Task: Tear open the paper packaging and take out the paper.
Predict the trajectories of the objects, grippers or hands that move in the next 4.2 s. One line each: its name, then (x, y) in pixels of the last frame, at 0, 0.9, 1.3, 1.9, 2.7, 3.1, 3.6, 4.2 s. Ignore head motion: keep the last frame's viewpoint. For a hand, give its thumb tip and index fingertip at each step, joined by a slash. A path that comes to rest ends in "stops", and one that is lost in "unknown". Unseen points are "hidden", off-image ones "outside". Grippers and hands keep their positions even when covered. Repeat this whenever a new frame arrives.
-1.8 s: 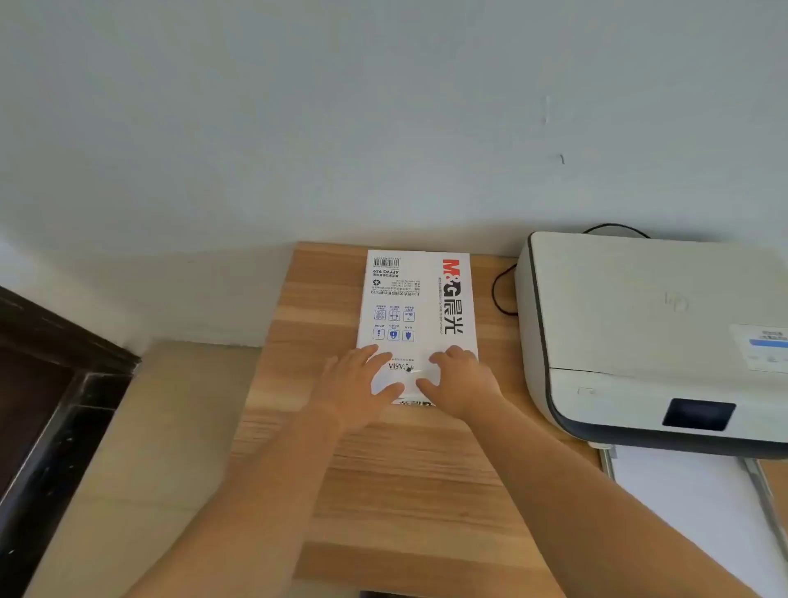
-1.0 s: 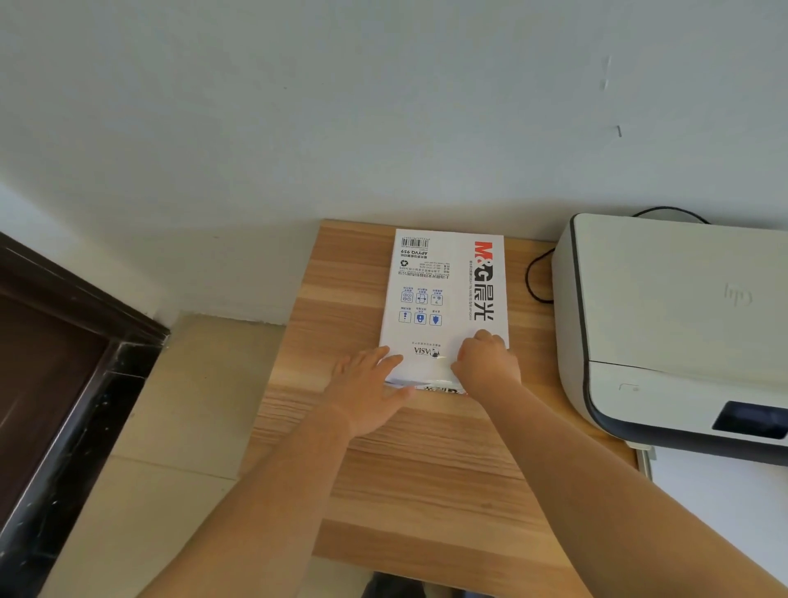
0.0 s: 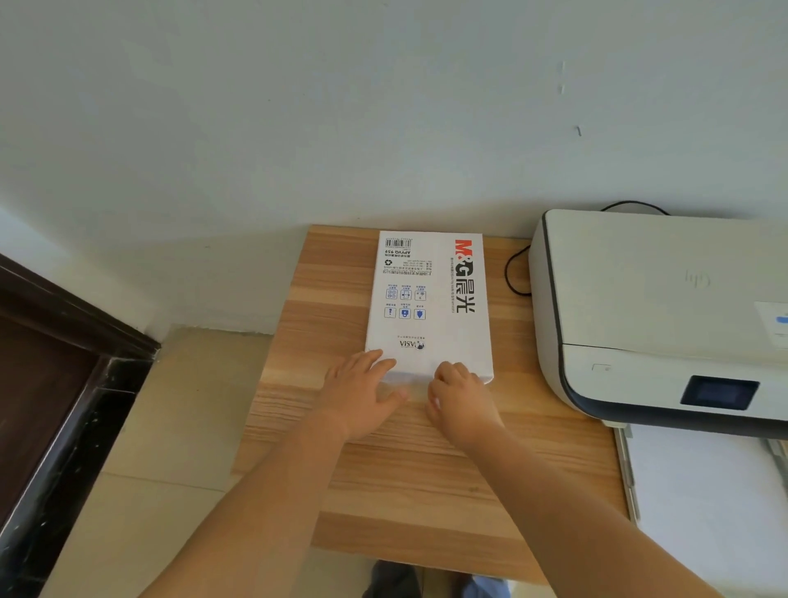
left hand: (404, 388)/(393, 356) (418, 398)/(408, 361) (409, 393)/(399, 357) (430, 389)/(425, 354) (414, 380)/(406, 383) (411, 395)/(410, 358) (410, 388)/(414, 358) (427, 369)/(418, 358)
right hand: (437, 410)/(442, 411) (466, 386)/(494, 349) (457, 381)/(482, 337) (482, 401)/(491, 357) (488, 401)/(495, 356) (487, 400)/(494, 353) (489, 400)/(497, 357) (475, 388)/(479, 352)

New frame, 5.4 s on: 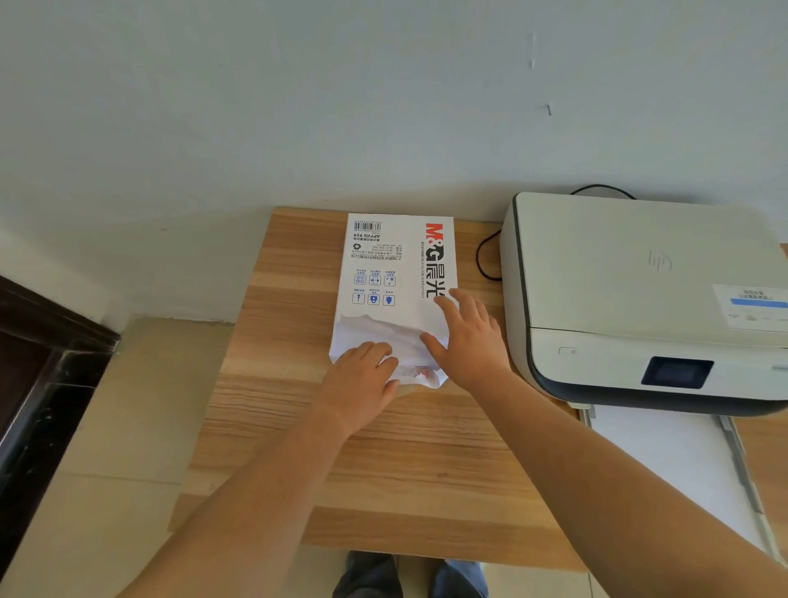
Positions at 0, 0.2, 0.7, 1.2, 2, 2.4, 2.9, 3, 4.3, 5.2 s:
white sheet of paper: hidden hidden hidden hidden hidden (405, 377) (397, 394) (397, 395) (393, 426) (395, 438)
left hand: (393, 381)/(389, 367) (394, 354)/(391, 341) (384, 355)/(383, 346) (379, 350)/(380, 346) (373, 365)/(385, 351) (349, 413)/(367, 397) (342, 461)/(361, 443) (345, 462)/(361, 449) (349, 417)/(334, 395) (360, 446)/(336, 417)
right hand: (424, 333)/(439, 297) (424, 333)/(439, 296) (426, 332)/(441, 294) (426, 330)/(440, 293) (424, 347)/(436, 304) (437, 374)/(439, 327) (448, 379)/(456, 349) (452, 382)/(465, 358) (456, 435)/(460, 401) (441, 446)/(451, 418)

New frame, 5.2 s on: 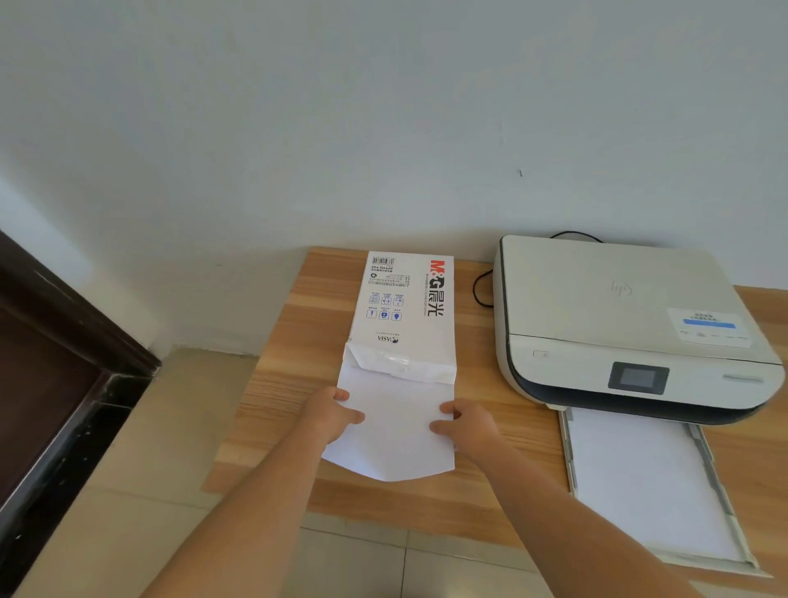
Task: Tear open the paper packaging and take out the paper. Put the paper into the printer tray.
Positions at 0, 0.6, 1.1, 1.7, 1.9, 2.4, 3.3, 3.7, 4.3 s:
white sheet of paper: (394, 417) (377, 427) (350, 411) (389, 385) (420, 391) (562, 403) (734, 422) (740, 426) (763, 436)
left hand: (364, 417)/(347, 397) (337, 419)/(325, 404) (299, 382)/(289, 390) (332, 399)/(319, 363) (363, 406)/(349, 364) (496, 424)/(479, 376) (670, 442)/(642, 396) (680, 443)/(653, 401) (716, 456)/(674, 416)
right hand: (431, 424)/(443, 407) (414, 446)/(432, 430) (397, 420)/(414, 396) (455, 426)/(482, 373) (490, 434)/(513, 381) (649, 452)/(661, 397) outside outside outside

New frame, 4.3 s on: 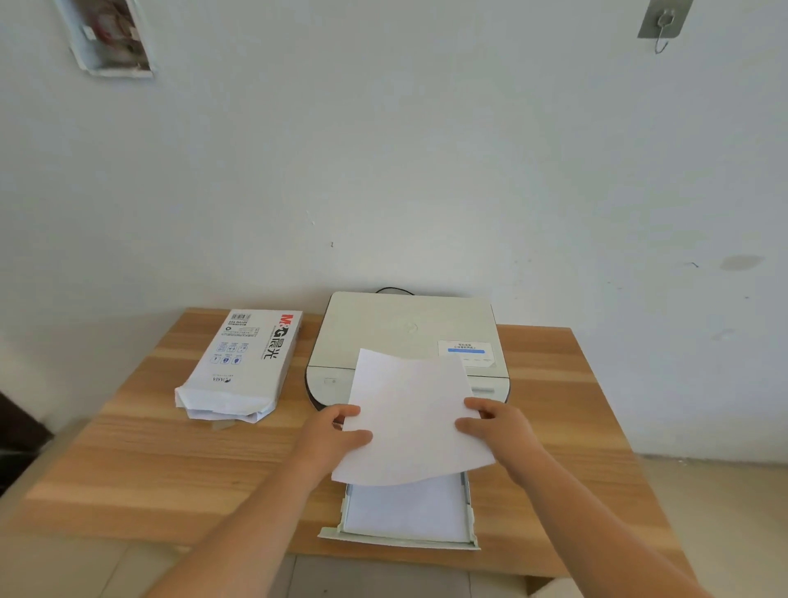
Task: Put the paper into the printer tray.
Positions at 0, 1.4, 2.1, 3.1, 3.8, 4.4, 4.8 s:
white sheet of paper: (412, 415) (406, 520) (408, 518) (410, 484) (409, 478) stops
left hand: (371, 431)/(359, 407) (360, 554)/(355, 524) (363, 565)/(357, 533) (356, 494)/(361, 472) (359, 480)/(363, 461) (359, 479)/(364, 463) (380, 483)/(386, 462)
right hand: (458, 424)/(466, 403) (454, 552)/(463, 527) (457, 557)/(464, 531) (467, 494)/(457, 474) (463, 479)/(452, 466) (469, 479)/(462, 470) (426, 476)/(424, 457)

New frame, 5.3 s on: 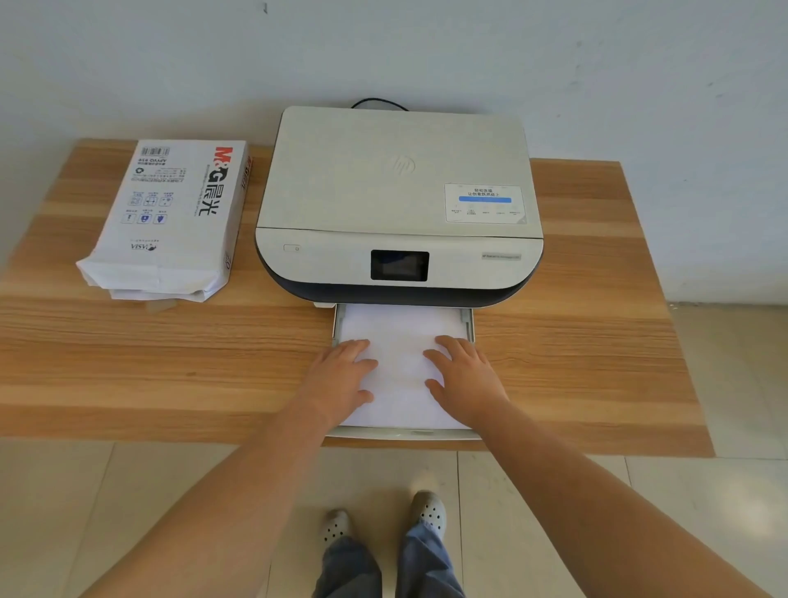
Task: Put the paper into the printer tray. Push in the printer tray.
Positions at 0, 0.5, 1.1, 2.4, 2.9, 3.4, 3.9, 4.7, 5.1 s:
left hand: (374, 387)/(377, 353) (372, 389)/(377, 352) (374, 419)/(390, 373) (373, 417)/(393, 373) (372, 417)/(392, 371) (372, 414)/(394, 368) (334, 325)/(331, 334) (335, 349)/(329, 360) (338, 344)/(334, 357)
right hand: (428, 374)/(426, 344) (428, 373)/(427, 343) (427, 416)/(417, 371) (430, 418)/(418, 372) (431, 420)/(418, 371) (429, 416)/(419, 370) (470, 338)/(472, 336) (478, 354)/(476, 369) (476, 350)/(477, 360)

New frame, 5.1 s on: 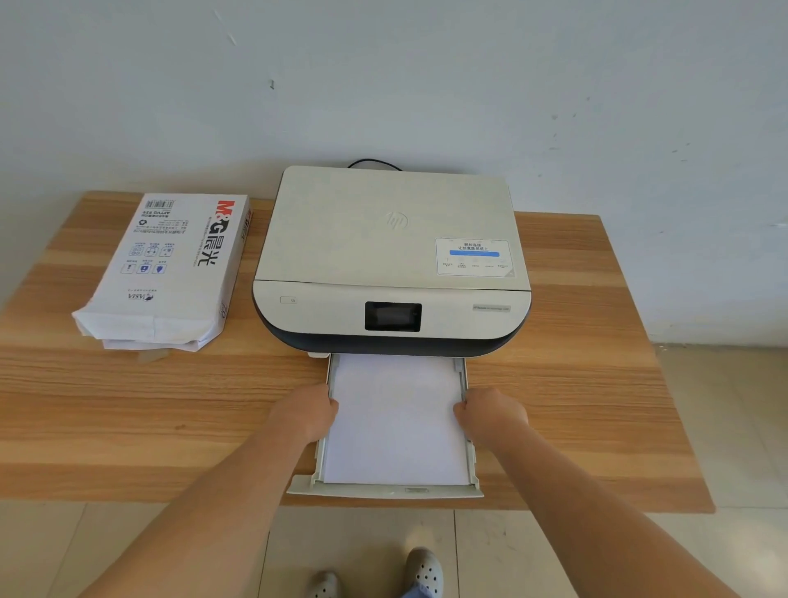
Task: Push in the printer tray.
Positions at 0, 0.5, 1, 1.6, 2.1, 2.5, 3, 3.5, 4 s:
left hand: (331, 394)/(327, 409) (332, 393)/(328, 403) (335, 391)/(330, 396) (335, 391)/(330, 391) (347, 381)/(338, 383) (376, 441)/(366, 407) (371, 500)/(358, 441) (368, 492)/(361, 425) (367, 479)/(362, 414)
right hand: (469, 401)/(470, 411) (467, 402)/(469, 416) (465, 402)/(468, 417) (466, 402)/(468, 417) (458, 380)/(464, 400) (429, 428)/(434, 410) (408, 497)/(415, 437) (412, 495)/(418, 428) (412, 480)/(417, 411)

